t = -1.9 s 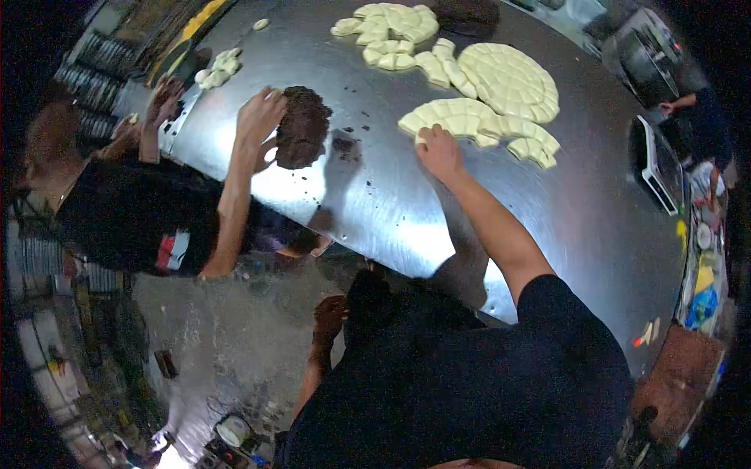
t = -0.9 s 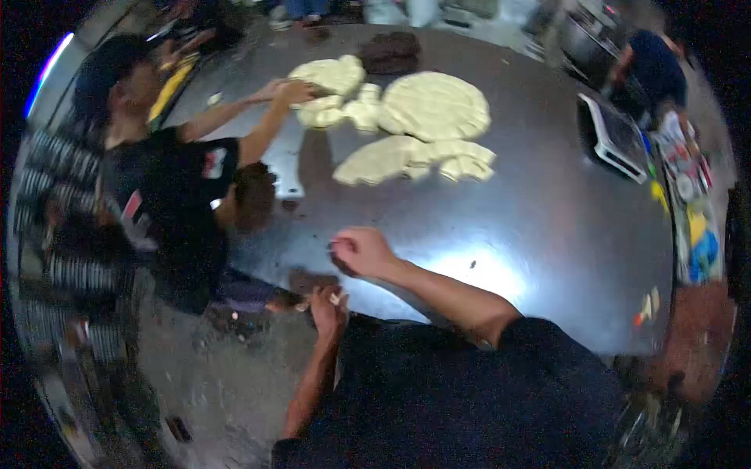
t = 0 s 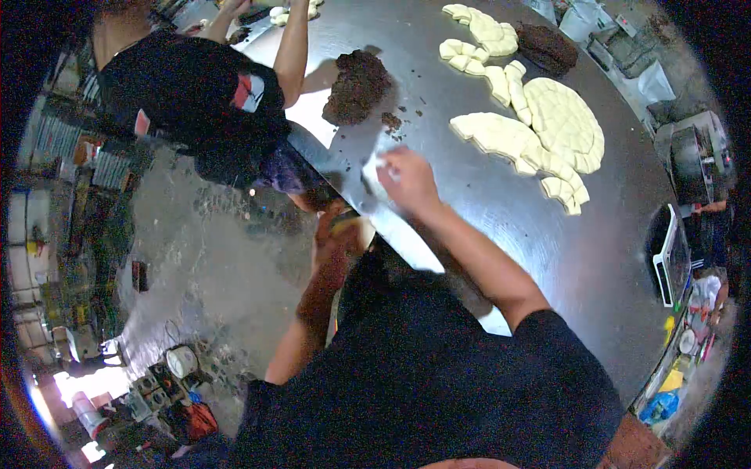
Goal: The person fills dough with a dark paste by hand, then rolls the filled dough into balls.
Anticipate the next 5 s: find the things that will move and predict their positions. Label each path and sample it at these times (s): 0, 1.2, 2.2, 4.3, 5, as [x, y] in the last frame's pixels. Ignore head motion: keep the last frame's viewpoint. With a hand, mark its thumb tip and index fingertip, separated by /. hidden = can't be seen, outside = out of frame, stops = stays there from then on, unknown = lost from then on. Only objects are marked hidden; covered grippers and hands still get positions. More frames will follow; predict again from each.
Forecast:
pale dough piece: [359, 230] [461, 199] [532, 175] [464, 247] hidden
left hand: [350, 226]/[347, 211] [459, 198]/[462, 174] [530, 176]/[536, 178] [331, 302]/[322, 291] [332, 284]/[328, 278]
right hand: [382, 173]/[381, 163] [469, 205]/[481, 185] [530, 225]/[544, 224] [458, 243]/[462, 222] [564, 196]/[572, 185]

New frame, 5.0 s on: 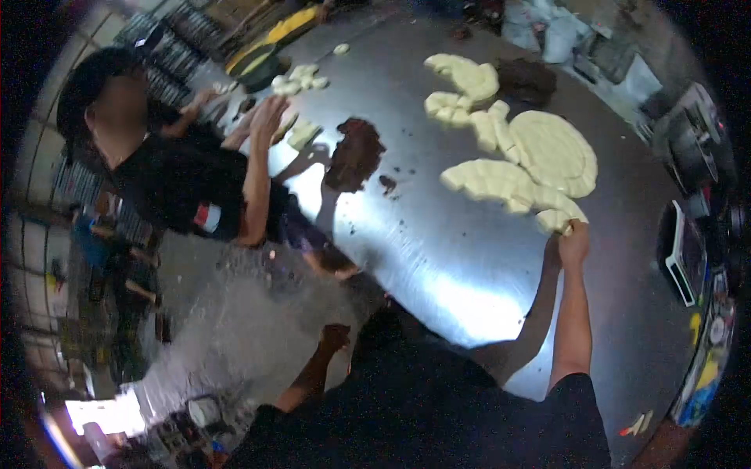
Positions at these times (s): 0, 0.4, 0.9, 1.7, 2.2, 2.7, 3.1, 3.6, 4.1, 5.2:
pale dough piece: [568, 229] [559, 264] [574, 246] [361, 293] [358, 253] [451, 266] [498, 265] [539, 287] [531, 276] hidden
left hand: [347, 338]/[344, 332] [431, 309]/[430, 310] [562, 244]/[559, 244] [355, 298]/[355, 289] [349, 262]/[363, 251] [440, 259]/[447, 244] [478, 245]/[486, 233] [515, 272]/[529, 269] [511, 269]/[523, 271] [412, 267]/[421, 287]
right hand: [560, 225]/[566, 213] [570, 254]/[566, 260] [594, 232]/[575, 244] [354, 189]/[352, 178] [362, 203]/[355, 192] [469, 271]/[477, 251] [502, 294]/[521, 278] [522, 304]/[538, 300] [515, 307]/[527, 305] [428, 264]/[436, 236]

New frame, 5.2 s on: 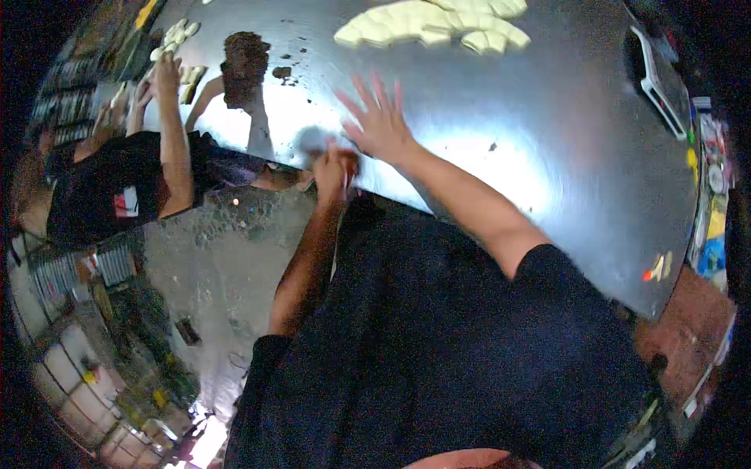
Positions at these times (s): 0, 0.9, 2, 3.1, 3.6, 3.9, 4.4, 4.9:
pale dough piece: [474, 42] [474, 42] [487, 97] [243, 187] [250, 119] [280, 76] [422, 57] [487, 41]
small lump of dark paste: hidden hidden hidden hidden [237, 72] [280, 78] hidden hidden
left hand: [332, 139]/[354, 156] [290, 224]/[302, 225] [490, 101]/[495, 89] [263, 200]/[268, 191] [244, 125]/[253, 120] [290, 83]/[297, 66] [403, 47]/[412, 21] [445, 39]/[459, 33]
right hand: [344, 127]/[338, 94] [290, 78]/[292, 63] [534, 69]/[519, 84] [242, 81]/[236, 74] [262, 79]/[247, 71] [314, 96]/[308, 81] [453, 96]/[477, 73] [491, 75]/[515, 65]

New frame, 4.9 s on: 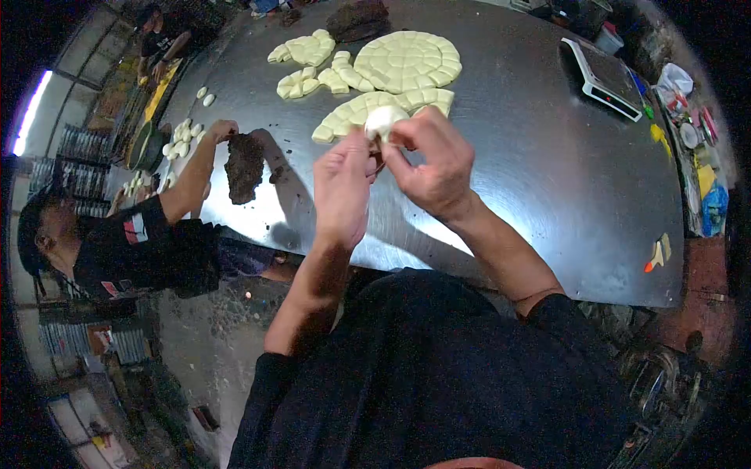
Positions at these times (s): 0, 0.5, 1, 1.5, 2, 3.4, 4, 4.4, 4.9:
pale dough piece: [385, 123] [377, 128] [367, 203] [384, 225] [390, 226] [221, 102] stops
pale dough piece: [424, 115] [424, 115] [424, 115] [424, 115] [424, 115] [400, 157] [306, 218] [290, 274] [267, 224]
left hand: [355, 133]/[369, 123] [360, 127]/[382, 141] [360, 197]/[360, 201] [375, 215]/[369, 231] [315, 309]/[312, 314] [387, 154]/[390, 150] [283, 212]/[291, 210] [283, 274]/[279, 266] [246, 219]/[255, 216]
right hand: [389, 147]/[396, 134] [380, 168]/[380, 157] [442, 235]/[438, 230] [380, 138]/[373, 116] [362, 217]/[361, 204] [394, 138]/[398, 142] [298, 221]/[296, 218] [252, 183]/[248, 179] [255, 176]/[250, 174]

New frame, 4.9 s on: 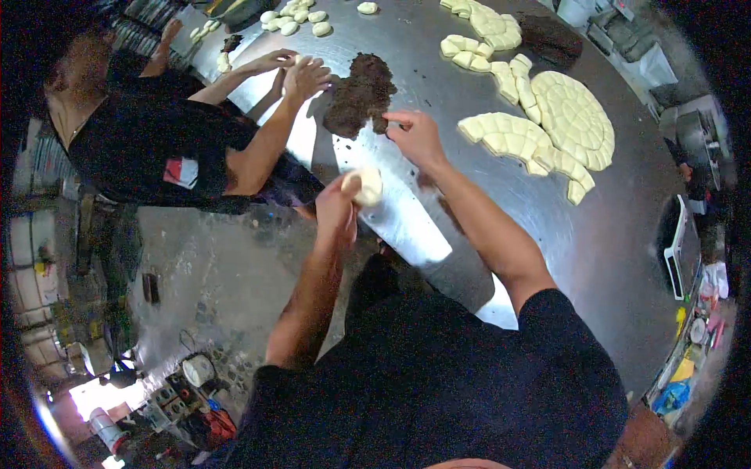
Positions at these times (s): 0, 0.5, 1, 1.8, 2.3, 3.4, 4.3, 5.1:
pale dough piece: [364, 185] [495, 185] [566, 208] [572, 238] [519, 235] hidden hidden hidden
left hand: [356, 175]/[365, 176] [508, 202]/[515, 181] [595, 240]/[597, 233] [594, 264]/[595, 278] [532, 258]/[531, 257] [460, 250]/[454, 264] [414, 229]/[412, 236] [548, 166]/[553, 149]
right hand: [395, 132]/[387, 123] [527, 211]/[536, 202] [584, 258]/[589, 259] [588, 320]/[601, 314] [562, 337]/[567, 333] [508, 260]/[534, 221] [598, 300]/[597, 312] outside

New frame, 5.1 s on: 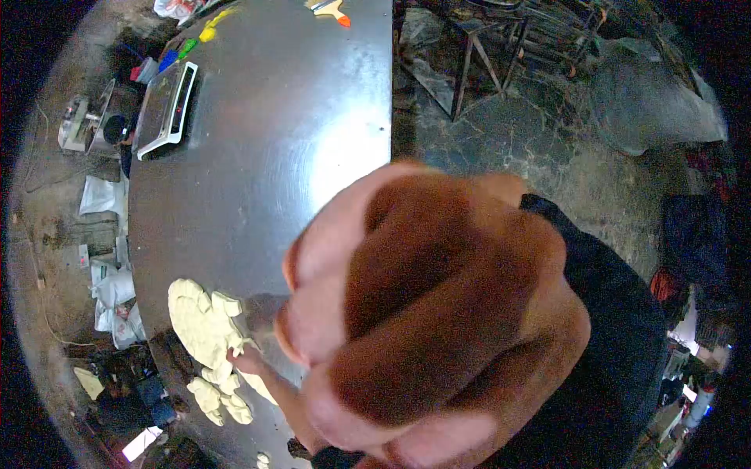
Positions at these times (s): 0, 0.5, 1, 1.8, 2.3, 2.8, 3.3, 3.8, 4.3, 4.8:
pale dough piece: [238, 346] [292, 333] [271, 420] [380, 433] [331, 448] [294, 439] [278, 446] outside [257, 458] [326, 380]
small lump of dark paste: hidden hidden hidden hidden [299, 461] [291, 438] [281, 448] hidden hidden hidden
left hand: [243, 345]/[232, 350] [292, 335]/[285, 339] [242, 440]/[270, 415] [383, 439]/[379, 433] [333, 457]/[330, 450] [291, 444]/[284, 438] [282, 455]/[271, 444] outside/[267, 465] [267, 466]/[261, 453] [331, 389]/[329, 384]
right hand: [324, 459]/[374, 400] [256, 308]/[257, 297] [272, 430]/[276, 406] [313, 446]/[310, 447] [298, 455]/[295, 458] [281, 443]/[271, 433] [281, 446]/[270, 443] [281, 460]/[276, 468] [273, 448]/[267, 454] [300, 389]/[298, 394]

